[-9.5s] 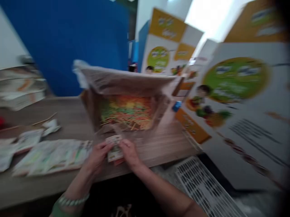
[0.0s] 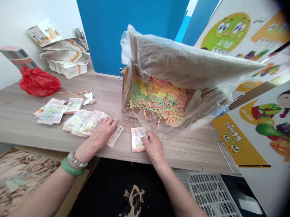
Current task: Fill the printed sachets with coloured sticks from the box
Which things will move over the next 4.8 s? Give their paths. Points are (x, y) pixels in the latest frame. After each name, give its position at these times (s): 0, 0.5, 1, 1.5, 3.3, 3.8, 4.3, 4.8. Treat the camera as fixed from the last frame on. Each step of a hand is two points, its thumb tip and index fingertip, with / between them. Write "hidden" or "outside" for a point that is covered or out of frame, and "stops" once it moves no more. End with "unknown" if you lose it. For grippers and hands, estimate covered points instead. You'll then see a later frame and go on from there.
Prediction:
printed sachet: (115, 136) (110, 126) (107, 134) stops
printed sachet: (138, 139) (146, 132) (139, 140) (139, 140) (135, 133) (136, 134) (133, 131) (155, 113)
bunch of coloured sticks: hidden hidden hidden hidden hidden hidden (166, 101) (160, 106)
left hand: (114, 128)/(118, 123) (121, 134)/(125, 132) (136, 125)/(134, 132) (138, 102)/(136, 108) (142, 127)/(141, 131) (139, 128)/(140, 133) (138, 124)/(138, 129) (158, 112)/(158, 115)
right hand: (144, 138)/(145, 139) (151, 131)/(150, 135) (155, 127)/(149, 121) (159, 121)/(157, 117) (168, 103)/(164, 102) (158, 110)/(157, 110) (163, 103)/(161, 103) (147, 111)/(146, 110)

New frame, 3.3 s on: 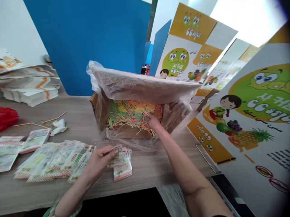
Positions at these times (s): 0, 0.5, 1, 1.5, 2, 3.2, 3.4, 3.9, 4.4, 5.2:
printed sachet: (116, 157) (117, 158) (113, 156) (135, 130) (127, 134) (130, 151) (129, 152) (119, 152) (104, 173) (81, 166)
printed sachet: (123, 170) (123, 170) (123, 170) (123, 170) (123, 170) (123, 170) (123, 170) (123, 170) (123, 170) (121, 160)
bunch of coloured sticks: hidden hidden (145, 116) (140, 121) (135, 127) (136, 136) (134, 137) hidden hidden hidden
left hand: (121, 150)/(121, 155) (119, 152)/(120, 157) (116, 149)/(118, 153) (138, 129)/(138, 132) (131, 130)/(128, 128) (135, 145)/(130, 149) (135, 144)/(133, 151) (122, 142)/(123, 145) (106, 163)/(106, 167) (124, 159)/(124, 155)
right hand: (147, 117)/(144, 116) (140, 125)/(140, 124) (143, 119)/(141, 118) (129, 129)/(128, 128) (135, 127)/(134, 128) (136, 133)/(134, 135) (133, 134)/(132, 138) (125, 146)/(120, 140) (116, 168)/(119, 176) (129, 154)/(127, 159)

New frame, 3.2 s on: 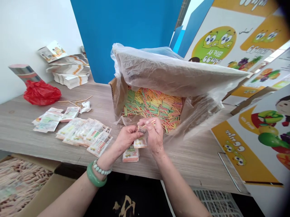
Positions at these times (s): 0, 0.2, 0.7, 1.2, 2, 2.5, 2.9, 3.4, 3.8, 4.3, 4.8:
printed sachet: (140, 138) (138, 139) (129, 137) (114, 152) (98, 141) stops
printed sachet: (131, 154) (131, 154) (131, 154) (131, 154) (130, 145) (115, 134) (115, 136) (126, 133) (143, 115) (134, 129) (132, 134)
left hand: (146, 133)/(140, 136) (146, 133)/(142, 139) (133, 128)/(134, 131) (117, 144)/(117, 147) (133, 144)/(134, 140) (121, 129)/(122, 130) (121, 131)/(123, 133) (133, 130)/(133, 131) (149, 112)/(148, 109) (138, 125)/(137, 126) (138, 131)/(137, 132)
right hand: (148, 121)/(146, 123) (145, 123)/(143, 126) (135, 132)/(132, 126) (125, 150)/(127, 158) (138, 141)/(135, 145) (125, 111)/(132, 109) (132, 110)/(133, 108) (150, 113)/(149, 113) (140, 120)/(139, 116) (153, 120)/(150, 120) (152, 115)/(151, 116)

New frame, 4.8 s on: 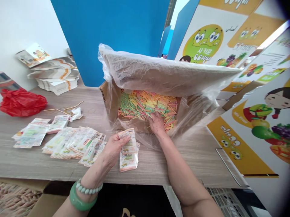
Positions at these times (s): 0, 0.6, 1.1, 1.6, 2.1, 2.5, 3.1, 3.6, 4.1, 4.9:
printed sachet: (129, 142) (141, 123) (126, 138) (125, 143) (121, 147) (117, 144) (100, 147) (94, 148) stops
printed sachet: (129, 161) (129, 161) (129, 161) (129, 161) (129, 161) (129, 161) (127, 156) (131, 147) (123, 140) (122, 145)
bunch of coloured sticks: (150, 116) (147, 119) (143, 121) (134, 126) (125, 134) hidden hidden hidden hidden hidden
left hand: (134, 137)/(134, 138) (143, 121)/(144, 119) (130, 135)/(129, 136) (129, 144)/(129, 144) (127, 140)/(128, 146) (119, 138)/(124, 135) (100, 139)/(102, 141) (130, 148)/(130, 142) (126, 136)/(122, 137) (127, 139)/(128, 140)
right hand: (148, 118)/(147, 118) (139, 122)/(137, 120) (141, 122)/(140, 122) (134, 117)/(135, 120) (121, 133)/(122, 136) (126, 142)/(125, 140) (131, 155)/(136, 150) (132, 147)/(132, 146) (150, 118)/(148, 116) (151, 113)/(151, 112)

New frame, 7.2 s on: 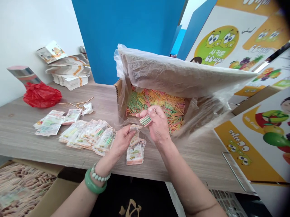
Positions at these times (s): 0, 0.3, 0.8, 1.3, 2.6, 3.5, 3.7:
printed sachet: (135, 135) (131, 139) (133, 142) (131, 138) (107, 135) hidden hidden
bunch of coloured sticks: (146, 120) (138, 123) (133, 131) hidden hidden hidden hidden
stack of filled sachets: (98, 136) (98, 136) (98, 136) (98, 136) (97, 136) (98, 145) (99, 146)
left hand: (139, 131)/(138, 133) (137, 136)/(135, 137) (137, 134)/(137, 139) (132, 134)/(134, 134) (99, 141)/(104, 140) (97, 153)/(92, 151) (96, 154)/(91, 147)
right hand: (150, 107)/(149, 111) (144, 112)/(143, 115) (134, 123)/(133, 128) (132, 137)/(134, 142) (107, 145)/(112, 143) (99, 154)/(110, 140) (96, 156)/(111, 131)

